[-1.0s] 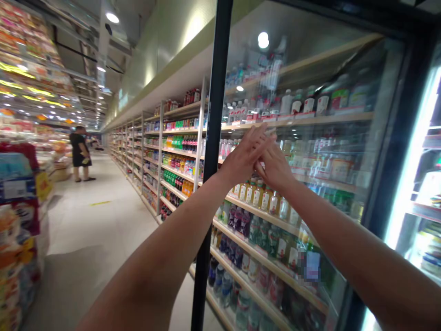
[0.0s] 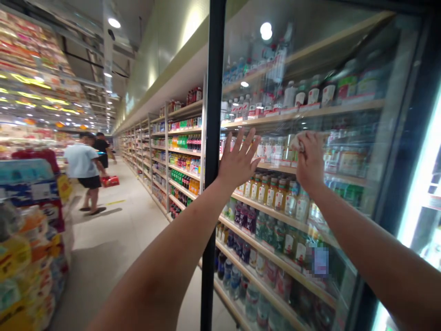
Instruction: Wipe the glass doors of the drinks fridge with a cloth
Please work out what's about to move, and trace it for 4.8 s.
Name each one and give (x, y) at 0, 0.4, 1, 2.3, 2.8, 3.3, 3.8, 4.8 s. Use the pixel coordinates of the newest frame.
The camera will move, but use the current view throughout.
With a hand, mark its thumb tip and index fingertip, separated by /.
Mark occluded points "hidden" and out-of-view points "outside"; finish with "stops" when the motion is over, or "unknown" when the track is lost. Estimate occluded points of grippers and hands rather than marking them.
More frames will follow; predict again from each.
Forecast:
small off-white cloth: (302, 142) (307, 136) (316, 146) (314, 218) (314, 214) (307, 214) (309, 189) (334, 121)
left hand: (260, 160)/(261, 137) (260, 160)/(261, 137) (260, 160)/(263, 137) (268, 158)/(274, 131) (265, 157)/(272, 132) (262, 158)/(268, 133) stops
right hand: (301, 153)/(297, 139) (307, 148)/(304, 132) (317, 154)/(311, 140) (310, 229)/(314, 211) (309, 223)/(312, 206) (303, 222)/(306, 206) (308, 202)/(309, 184) (333, 129)/(332, 112)

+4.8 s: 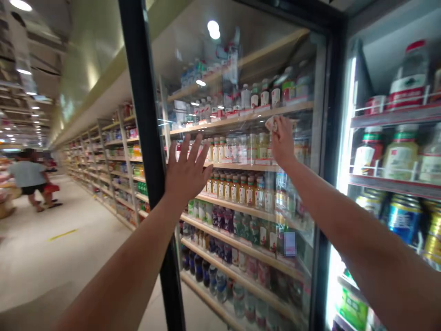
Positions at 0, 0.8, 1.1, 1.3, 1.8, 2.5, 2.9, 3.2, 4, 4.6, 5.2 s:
small off-white cloth: (275, 124) (278, 121) (279, 137) (280, 141) (276, 122) (256, 116) (251, 109) (245, 113) (235, 124) (223, 135) (218, 156)
right hand: (275, 131)/(272, 116) (277, 129)/(278, 115) (278, 147)/(278, 131) (280, 149)/(278, 132) (275, 132)/(274, 116) (255, 124)/(253, 106) (249, 118)/(246, 100) (243, 121)/(240, 103) (235, 128)/(228, 111) (229, 145)/(217, 124) (223, 168)/(210, 153)

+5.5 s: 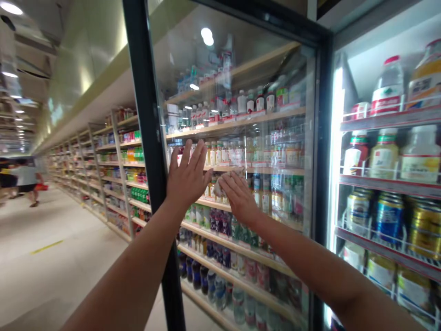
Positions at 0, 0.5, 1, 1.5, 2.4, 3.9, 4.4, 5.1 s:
small off-white cloth: (224, 184) (229, 187) (252, 173) (271, 183) (282, 203) (260, 155) (267, 140) (260, 105)
right hand: (228, 192)/(218, 177) (237, 198)/(223, 187) (255, 185)/(249, 169) (273, 190)/(270, 175) (282, 208)/(283, 193) (260, 166)/(258, 149) (266, 147)/(265, 130) (260, 111)/(258, 96)

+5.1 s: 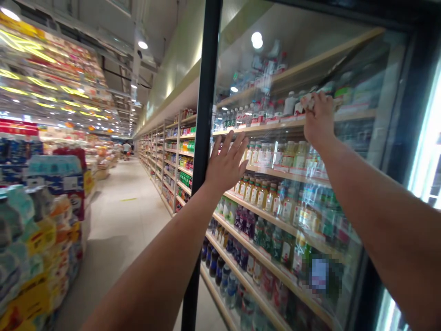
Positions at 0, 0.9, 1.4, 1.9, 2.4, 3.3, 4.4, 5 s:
small off-white cloth: (311, 102) (314, 142) (322, 133) (331, 142) (343, 149) (320, 177) (302, 161) (314, 152)
right hand: (309, 107)/(310, 92) (311, 152)/(309, 134) (319, 142)/(322, 125) (327, 149)/(331, 132) (339, 156)/(343, 141) (312, 189)/(318, 171) (301, 166)/(302, 147) (309, 164)/(313, 145)

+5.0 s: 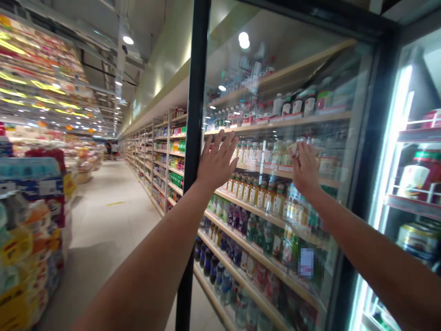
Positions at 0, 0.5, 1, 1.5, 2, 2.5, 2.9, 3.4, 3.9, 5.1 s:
small off-white cloth: (297, 150) (285, 156) (268, 154) (283, 128) (292, 124) (243, 166) (248, 171) (247, 175) (251, 172) (253, 157)
left hand: (237, 158)/(240, 138) (237, 159)/(239, 139) (237, 159)/(240, 139) (237, 159)/(239, 139) (237, 159)/(239, 140) (243, 168)/(246, 147) (238, 174)/(247, 165) (236, 183)/(254, 185) (238, 184)/(258, 178) (243, 171)/(264, 162)
right hand: (293, 161)/(296, 144) (284, 163)/(285, 146) (266, 160)/(263, 144) (282, 136)/(281, 121) (289, 133)/(291, 117) (237, 179)/(239, 157) (269, 172)/(271, 150) (292, 179)/(292, 164) (304, 178)/(305, 164) (301, 180)/(302, 165)

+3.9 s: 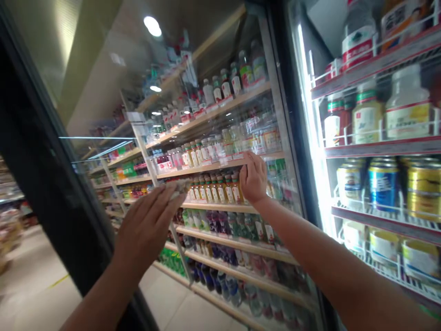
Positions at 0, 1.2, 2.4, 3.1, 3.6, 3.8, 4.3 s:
small off-white cloth: (176, 190) (169, 170) (144, 138) (171, 157) (139, 126) (185, 161) (191, 164)
left hand: (165, 213)/(186, 194) (166, 193)/(185, 172) (144, 166)/(163, 148) (163, 178)/(182, 168) (142, 154)/(162, 138) (173, 176)/(191, 165) (173, 174)/(193, 166)

